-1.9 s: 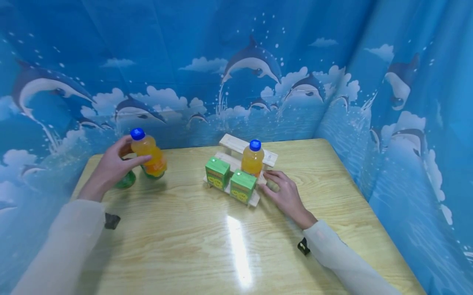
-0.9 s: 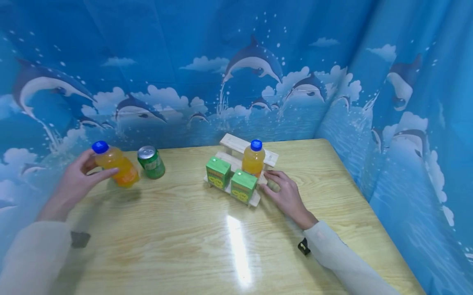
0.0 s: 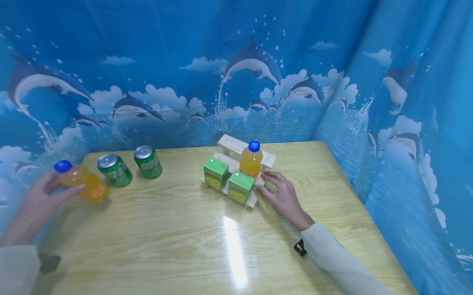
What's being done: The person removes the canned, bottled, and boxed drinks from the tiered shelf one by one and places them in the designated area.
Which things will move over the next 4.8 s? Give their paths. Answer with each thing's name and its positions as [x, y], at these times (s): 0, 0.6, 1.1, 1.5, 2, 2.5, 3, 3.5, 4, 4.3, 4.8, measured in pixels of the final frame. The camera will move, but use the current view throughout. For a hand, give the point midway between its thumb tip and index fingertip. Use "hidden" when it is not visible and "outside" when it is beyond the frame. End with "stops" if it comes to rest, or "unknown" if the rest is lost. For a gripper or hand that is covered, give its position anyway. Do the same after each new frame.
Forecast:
orange soda bottle with blue cap: [83, 182] [77, 189] [78, 194] stops
left hand: [75, 172] [68, 181] [68, 186] [69, 188] [68, 185] [68, 171] [79, 157] [112, 145] [154, 145] [176, 144] [202, 137]

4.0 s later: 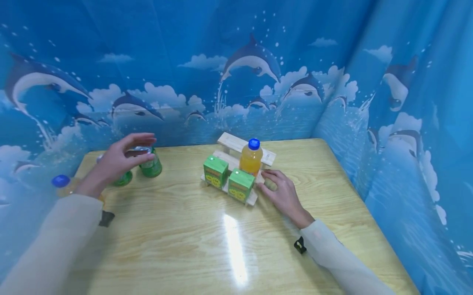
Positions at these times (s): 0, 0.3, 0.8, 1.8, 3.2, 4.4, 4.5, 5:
left hand: [153, 144] [176, 142] [201, 136] [237, 143] [255, 151] [254, 151] [254, 151] [253, 143]

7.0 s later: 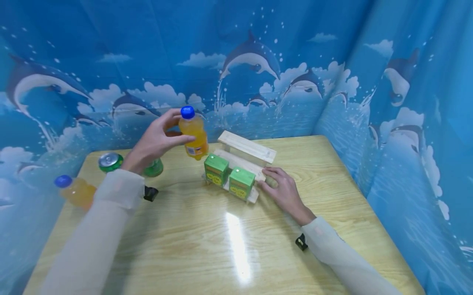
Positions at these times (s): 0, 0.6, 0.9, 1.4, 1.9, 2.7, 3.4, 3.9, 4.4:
orange soda bottle with blue cap: [194, 134] [176, 142] [166, 145] [153, 153] [143, 161] [128, 173] [127, 180] [126, 182] [124, 183]
left hand: [192, 125] [174, 132] [164, 136] [149, 144] [137, 152] [123, 160] [118, 170] stops

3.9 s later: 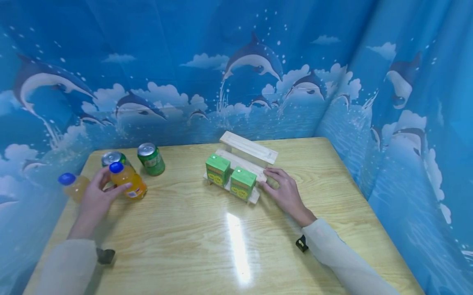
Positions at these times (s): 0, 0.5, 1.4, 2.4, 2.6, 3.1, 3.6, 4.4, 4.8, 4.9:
left hand: [122, 172] [121, 172] [120, 158] [168, 145] [179, 147] [203, 154] [216, 160] [222, 164] stops

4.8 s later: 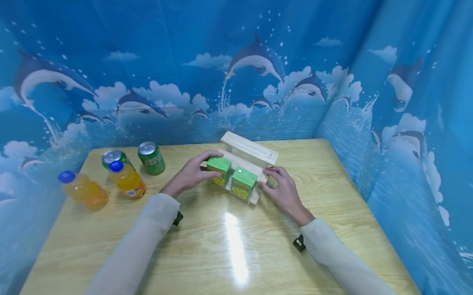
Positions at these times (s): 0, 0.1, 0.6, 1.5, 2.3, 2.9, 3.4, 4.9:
green juice carton: [219, 171] [218, 171] [213, 171] [190, 169] [172, 177] [160, 185] [149, 191] [108, 207]
left hand: [222, 164] [221, 164] [214, 163] [190, 161] [171, 169] [159, 176] [146, 182] [103, 198]

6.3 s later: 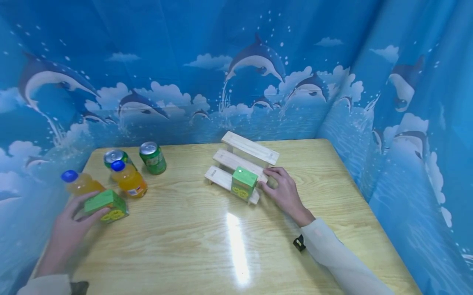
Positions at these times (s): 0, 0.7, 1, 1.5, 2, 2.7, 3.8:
left hand: [102, 198] [90, 196] [86, 189] [95, 181] [118, 173] [158, 167] [197, 164]

